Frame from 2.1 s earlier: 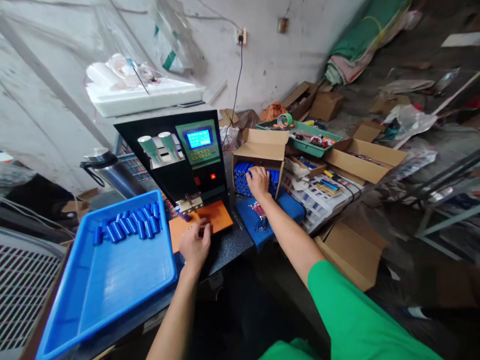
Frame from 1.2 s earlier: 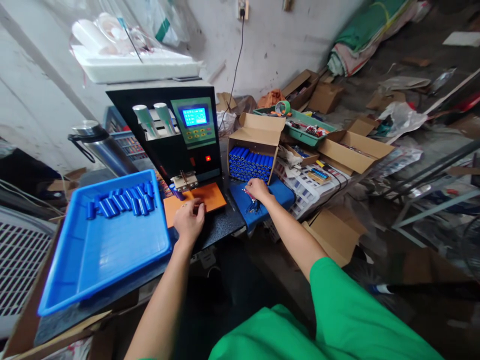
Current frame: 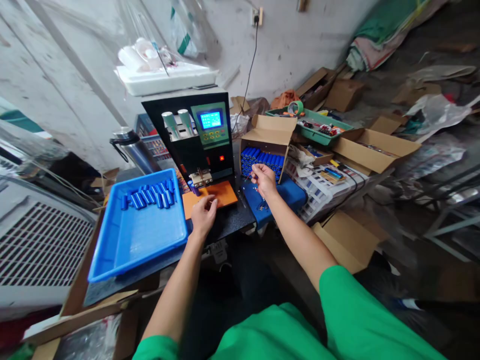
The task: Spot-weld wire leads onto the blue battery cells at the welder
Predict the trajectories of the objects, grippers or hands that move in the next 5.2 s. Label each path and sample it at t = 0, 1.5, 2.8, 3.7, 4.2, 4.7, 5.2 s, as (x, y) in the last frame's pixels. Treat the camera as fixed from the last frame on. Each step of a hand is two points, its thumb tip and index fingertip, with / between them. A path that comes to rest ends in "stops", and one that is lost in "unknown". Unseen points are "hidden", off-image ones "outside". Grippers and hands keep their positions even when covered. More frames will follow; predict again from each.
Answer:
blue battery cell: (193, 188) (193, 188) (193, 188) (195, 193) (194, 191) (207, 196) (207, 194)
red and black wire lead: (253, 172) (255, 180) (227, 202) (231, 203) (231, 203) (231, 201) (217, 188)
left hand: (217, 199)/(216, 198) (249, 212)/(247, 203) (229, 206)/(228, 211) (200, 192)/(196, 195) (201, 190)/(193, 194) (212, 197)/(209, 198) (213, 197)/(212, 195)
right hand: (251, 165)/(254, 169) (252, 170)/(255, 175) (225, 203)/(228, 203) (226, 203)/(230, 206) (225, 203)/(230, 206) (226, 200)/(230, 203) (215, 186)/(218, 190)

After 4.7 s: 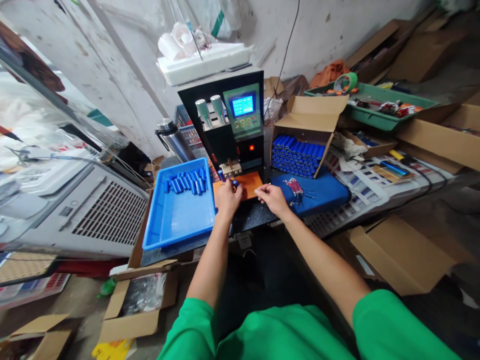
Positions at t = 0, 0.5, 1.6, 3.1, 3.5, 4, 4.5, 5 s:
red and black wire lead: (259, 191) (244, 176) (239, 177) (237, 184) (242, 181) (243, 181) (239, 189) (242, 185)
right hand: (254, 190)/(257, 192) (243, 174)/(245, 178) (235, 175)/(236, 179) (234, 184)/(241, 189) (240, 176)/(247, 183) (241, 178)/(247, 183) (238, 188)/(241, 189) (242, 179)/(246, 184)

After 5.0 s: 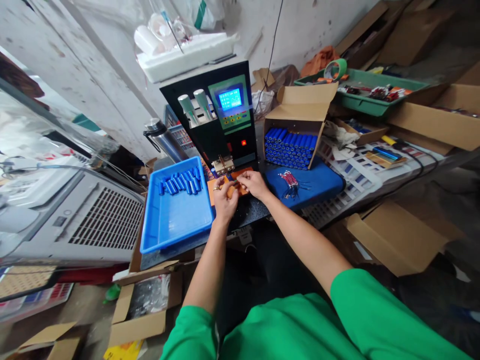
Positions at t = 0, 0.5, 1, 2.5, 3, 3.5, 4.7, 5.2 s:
blue battery cell: (231, 189) (230, 188) (237, 182) (230, 180) (230, 179) (229, 180) (233, 181) (277, 145)
left hand: (235, 189)/(235, 183) (235, 187)/(234, 185) (239, 178)/(239, 175) (232, 182)/(232, 176) (232, 182)/(232, 175) (233, 182)/(232, 175) stops
right hand: (235, 176)/(240, 181) (237, 174)/(241, 180) (239, 173)/(244, 179) (229, 172)/(234, 177) (229, 173)/(234, 177) (230, 174)/(233, 177) (233, 181)/(234, 176) (271, 144)/(272, 138)

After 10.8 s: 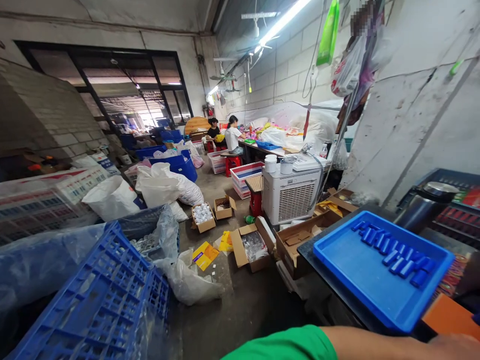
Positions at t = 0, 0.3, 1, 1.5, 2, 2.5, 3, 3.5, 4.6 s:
blue battery cell: hidden (479, 275) (479, 275) (479, 275) (479, 275) (479, 275) outside outside outside

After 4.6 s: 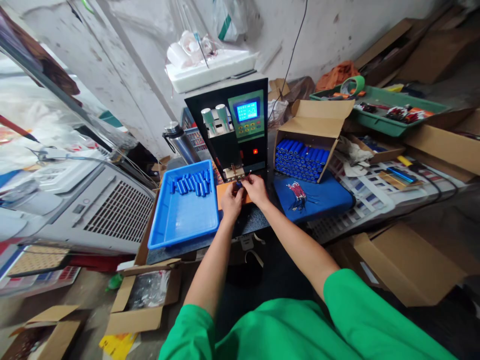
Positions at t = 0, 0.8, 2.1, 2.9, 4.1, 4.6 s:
left hand: (242, 188)/(241, 186) (242, 188)/(241, 185) (240, 197)/(239, 195) (242, 192)/(242, 195) (243, 186)/(242, 183) (242, 188)/(242, 185)
right hand: (242, 179)/(243, 183) (242, 179)/(243, 183) (244, 180)/(251, 188) (243, 190)/(244, 190) (248, 177)/(252, 183) (245, 177)/(249, 183)

